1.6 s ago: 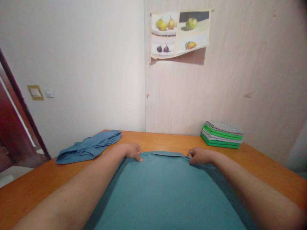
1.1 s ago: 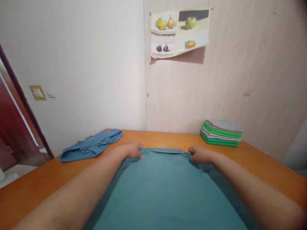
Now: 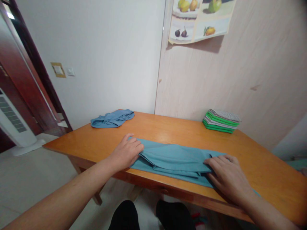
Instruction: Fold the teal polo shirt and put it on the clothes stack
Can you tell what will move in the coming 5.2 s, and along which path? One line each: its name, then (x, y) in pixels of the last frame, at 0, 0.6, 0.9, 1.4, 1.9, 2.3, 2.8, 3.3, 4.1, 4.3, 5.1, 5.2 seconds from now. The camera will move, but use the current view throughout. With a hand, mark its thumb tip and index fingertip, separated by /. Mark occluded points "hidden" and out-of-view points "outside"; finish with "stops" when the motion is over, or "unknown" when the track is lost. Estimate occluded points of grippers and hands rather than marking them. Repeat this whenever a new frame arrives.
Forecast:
teal polo shirt: (175, 162) (176, 161) (175, 161) (173, 164) (170, 163) (171, 162) (177, 162) (176, 160) (171, 152) (168, 144) (171, 139) (171, 139)
left hand: (137, 154)/(140, 154) (128, 157)/(130, 156) (123, 158)/(126, 156) (125, 155)/(122, 159) (131, 141)/(126, 144) (131, 137)/(130, 137) (180, 158)/(180, 148) (183, 171)/(180, 150) (180, 161)/(178, 144) (178, 150)/(176, 137) (178, 142)/(177, 136) (180, 144)/(180, 138)
right hand: (208, 171)/(205, 167) (233, 179)/(229, 174) (244, 191)/(241, 188) (241, 189)/(237, 187) (218, 167)/(215, 161) (213, 171)/(212, 163) (189, 164)/(189, 154) (182, 159)/(185, 150) (196, 153)/(201, 146) (192, 144)/(197, 138) (214, 139)/(215, 143) (218, 139)/(219, 143)

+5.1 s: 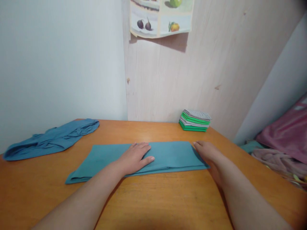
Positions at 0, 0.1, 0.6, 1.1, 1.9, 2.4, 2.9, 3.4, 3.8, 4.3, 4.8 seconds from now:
left hand: (154, 159)/(153, 149) (157, 161)/(157, 151) (163, 172)/(167, 160) (161, 171)/(164, 164) (159, 172)/(162, 166) (160, 164)/(162, 167) (158, 171)/(161, 172) (159, 172)/(161, 174) (161, 170)/(160, 173) (162, 169)/(160, 174) (160, 170)/(159, 176)
right hand: (193, 143)/(193, 146) (196, 143)/(197, 147) (194, 154)/(201, 158) (197, 152)/(200, 152) (197, 156)/(195, 151) (198, 155)/(193, 147) (200, 158)/(196, 151) (196, 143)/(199, 147) (173, 151)/(177, 144) (174, 150)/(182, 142) (169, 149)/(173, 140)

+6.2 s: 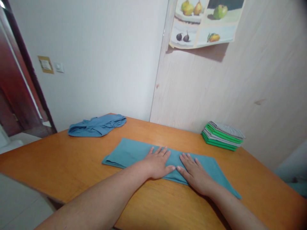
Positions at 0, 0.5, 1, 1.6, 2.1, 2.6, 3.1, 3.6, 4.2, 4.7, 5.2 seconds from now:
left hand: (177, 167)/(171, 153) (176, 168)/(172, 152) (167, 159)/(169, 152) (165, 155)/(161, 149) (151, 158)/(146, 147) (135, 141)/(135, 141) (137, 151)/(135, 142) (148, 156)/(142, 146) (144, 155)/(135, 142) (162, 160)/(157, 148) (162, 163)/(158, 150)
right hand: (178, 170)/(179, 157) (175, 156)/(177, 151) (165, 158)/(169, 151) (163, 163)/(167, 151) stops

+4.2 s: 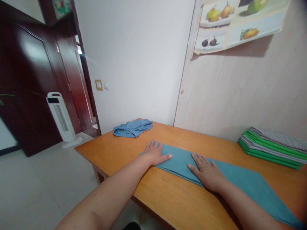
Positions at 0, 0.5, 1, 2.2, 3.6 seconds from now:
left hand: (172, 156)/(162, 144) (190, 163)/(183, 151) (190, 166)/(185, 153) (190, 166)/(184, 153) unknown

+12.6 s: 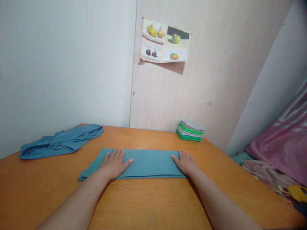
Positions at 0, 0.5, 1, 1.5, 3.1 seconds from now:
right hand: (173, 156)/(180, 151) (176, 155)/(183, 152) (152, 157)/(158, 150) (152, 163)/(154, 156) (152, 162)/(157, 155)

